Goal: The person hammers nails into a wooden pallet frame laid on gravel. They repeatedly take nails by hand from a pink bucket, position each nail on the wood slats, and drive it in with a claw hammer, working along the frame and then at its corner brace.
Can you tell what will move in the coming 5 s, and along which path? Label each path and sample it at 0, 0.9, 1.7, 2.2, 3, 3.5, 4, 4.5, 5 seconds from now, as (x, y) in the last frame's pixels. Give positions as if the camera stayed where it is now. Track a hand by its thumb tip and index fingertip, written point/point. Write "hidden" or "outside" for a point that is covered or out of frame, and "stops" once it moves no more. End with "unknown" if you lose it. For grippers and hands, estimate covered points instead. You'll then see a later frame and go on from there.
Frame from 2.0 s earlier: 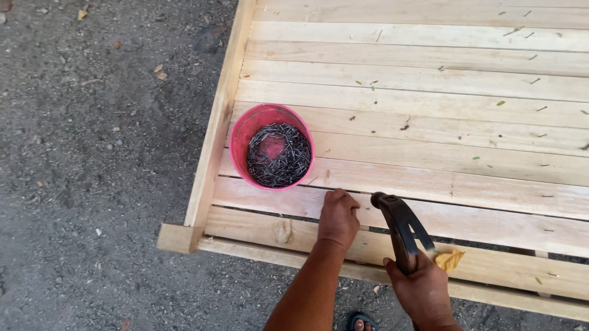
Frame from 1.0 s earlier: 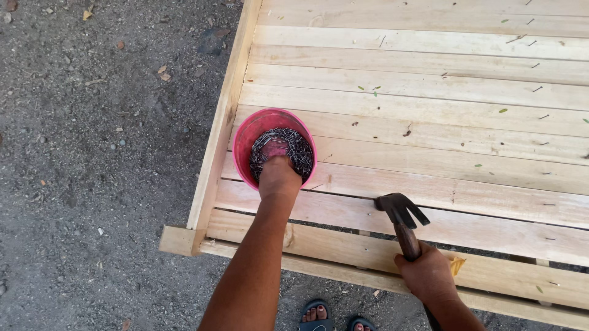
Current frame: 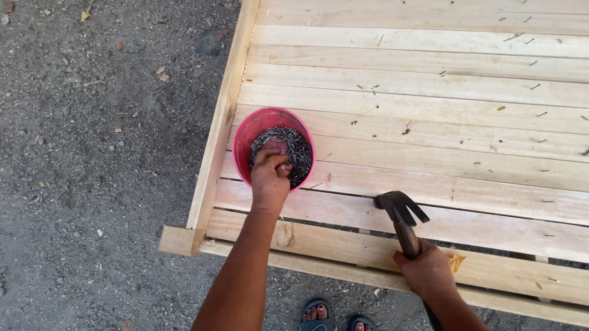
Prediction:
claw hammer: (402, 222) (399, 228) (403, 221) (406, 199) (396, 202) (391, 199) (391, 197) (397, 196) (400, 197)
small steel nail: (288, 163) (367, 183) (369, 183) (368, 182) (364, 182) hidden hidden hidden hidden
left hand: (280, 166)/(288, 158) (367, 183)/(366, 180) (366, 184)/(368, 182) (365, 185)/(368, 182) (358, 185)/(362, 182) (352, 186)/(356, 184) (355, 186)/(359, 184) (353, 184)/(358, 183) (302, 156)/(297, 142)
right hand: (394, 254)/(405, 254) (390, 259)/(402, 258) (388, 252)/(398, 261) (391, 231)/(404, 238) (388, 235)/(402, 240) (384, 229)/(398, 230) (384, 230)/(393, 233) (388, 228)/(396, 229) (389, 228)/(397, 231)

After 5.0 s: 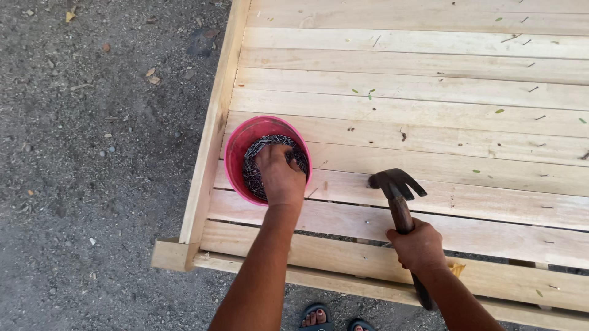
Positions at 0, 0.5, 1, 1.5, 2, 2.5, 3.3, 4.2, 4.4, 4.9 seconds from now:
claw hammer: (398, 200) (399, 203) (402, 207) (400, 206) (405, 207) (402, 197) (399, 206) (392, 185) (394, 178) (393, 175)
small steel nail: hidden hidden (301, 159) (296, 163) (294, 164) (339, 151) (364, 165) (360, 166) hidden hidden
left hand: (297, 162)/(292, 148) (295, 171)/(293, 164) (296, 161)/(298, 158) (295, 168)/(293, 159) (290, 170)/(292, 162) (334, 154)/(335, 147) (362, 166)/(363, 164) (358, 169)/(360, 166) (347, 169)/(349, 168) (347, 168)/(350, 167)
right hand: (387, 233)/(395, 234) (390, 234)/(398, 236) (394, 236)/(402, 236) (391, 237)/(399, 238) (394, 235)/(406, 241) (397, 229)/(407, 227) (397, 235)/(402, 234) (388, 215)/(398, 213) (392, 209)/(402, 206) (391, 206)/(399, 204)

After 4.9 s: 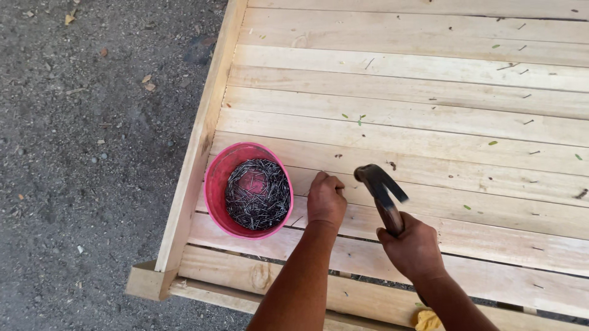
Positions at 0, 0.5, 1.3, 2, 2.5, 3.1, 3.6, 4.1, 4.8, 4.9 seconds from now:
claw hammer: (384, 199) (392, 206) (389, 207) (389, 207) (388, 209) (391, 213) (390, 217) (402, 205) (398, 208) (398, 208)
small steel nail: hidden hidden hidden hidden hidden (272, 181) (275, 168) (355, 167) (358, 173) (359, 173)
left hand: (338, 188)/(341, 187) (337, 189)/(342, 188) (306, 173)/(307, 167) (276, 174)/(275, 171) (275, 179)/(273, 176) (272, 180)/(265, 169) (275, 170)/(274, 163) (353, 166)/(355, 164) (357, 174)/(358, 170) (359, 174)/(358, 171)
right hand: (380, 231)/(390, 228) (379, 232)/(390, 235) (384, 237)/(392, 230) (385, 237)/(393, 234) (384, 238)/(391, 237) (385, 243)/(392, 241) (384, 246)/(391, 246) (391, 236)/(397, 238) stops

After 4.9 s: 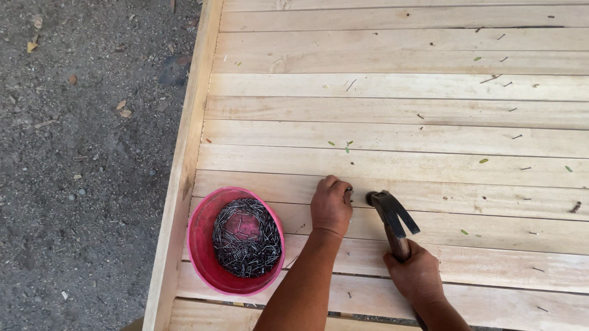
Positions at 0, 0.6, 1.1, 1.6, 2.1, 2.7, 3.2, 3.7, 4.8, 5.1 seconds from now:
claw hammer: (393, 223) (390, 209) (383, 207) (383, 202) (389, 203) (390, 218) (383, 207) (384, 211) (397, 197) (398, 200)
pink bucket of nails: (236, 241) (236, 241) (236, 241) (236, 241) (236, 241) (239, 238) (251, 173) stops
left hand: (351, 193)/(350, 189) (351, 191)/(350, 189) (352, 189)/(349, 189) (354, 190)/(351, 191) (344, 190)/(349, 184) (259, 199)/(254, 197) (290, 167)/(277, 143) (286, 169)/(284, 166) (282, 168)/(280, 164) (277, 166)/(277, 156)
right hand: (387, 255)/(394, 253) (379, 241)/(391, 250) (375, 239)/(385, 245) (380, 237)/(392, 240) (383, 240)/(393, 246) (380, 240)/(387, 239) (380, 238)/(388, 236) (379, 245)/(389, 245) (392, 224)/(402, 221) (393, 226)/(403, 224)

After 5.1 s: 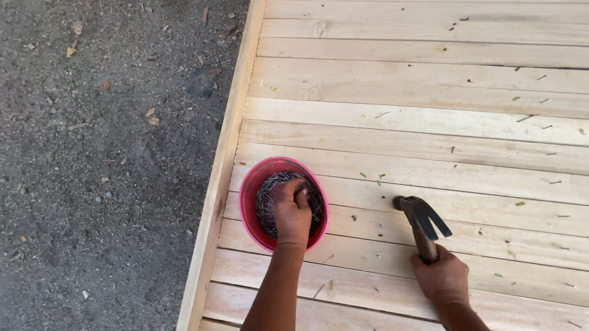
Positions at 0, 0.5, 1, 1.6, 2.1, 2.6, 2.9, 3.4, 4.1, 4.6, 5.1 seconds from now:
claw hammer: (421, 228) (414, 229) (408, 233) (408, 235) (408, 238) (409, 237) (410, 236) (410, 222) (410, 223) (404, 217) (412, 209)
small steel nail: (306, 188) (302, 195) (292, 195) (351, 187) (373, 199) (374, 201) (374, 200) (374, 200) (372, 200) hidden hidden
left hand: (303, 188)/(303, 179) (294, 200)/(295, 189) (292, 195)/(292, 192) (352, 189)/(352, 184) (372, 200)/(372, 198) (373, 203)/(374, 199) (372, 202)/(373, 198) (373, 200)/(374, 199) (358, 199)/(361, 198) stops
right hand: (414, 255)/(425, 253) (409, 257)/(418, 256) (404, 258)/(413, 259) (403, 262)/(410, 260) (403, 266)/(409, 273) (402, 266)/(410, 268) (402, 265)/(411, 267) (398, 250)/(407, 257) (393, 250)/(401, 263) (395, 249)/(401, 253) (404, 242)/(407, 246)

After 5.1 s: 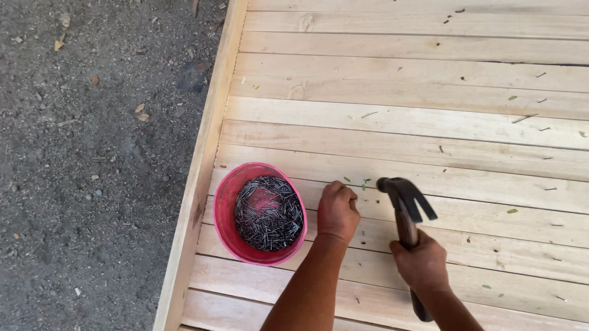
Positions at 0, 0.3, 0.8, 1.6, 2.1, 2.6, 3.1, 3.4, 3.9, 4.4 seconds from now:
claw hammer: (403, 211) (405, 210) (405, 209) (407, 208) (409, 209) (407, 213) (404, 214) (402, 215) (401, 216) (400, 194)
pink bucket of nails: (260, 213) (260, 213) (260, 213) (263, 213) (285, 164) (280, 167) stops
small steel nail: hidden hidden hidden hidden (312, 151) (318, 156) (366, 171) stops
left hand: (351, 201)/(354, 200) (338, 188)/(340, 186) (291, 195)/(286, 187) (283, 179)/(284, 176) (307, 149)/(307, 147) (317, 158)/(317, 151) (366, 170)/(366, 165) (367, 172)/(366, 171) (367, 176)/(367, 173) (365, 176)/(367, 175)
right hand: (394, 245)/(398, 248) (395, 241)/(401, 244) (396, 239)/(403, 244) (399, 240)/(405, 245) (399, 240)/(406, 243) (398, 241)/(404, 244) (395, 245)/(400, 246) (392, 245)/(398, 245) (392, 244)/(400, 238) (389, 225)/(399, 233)

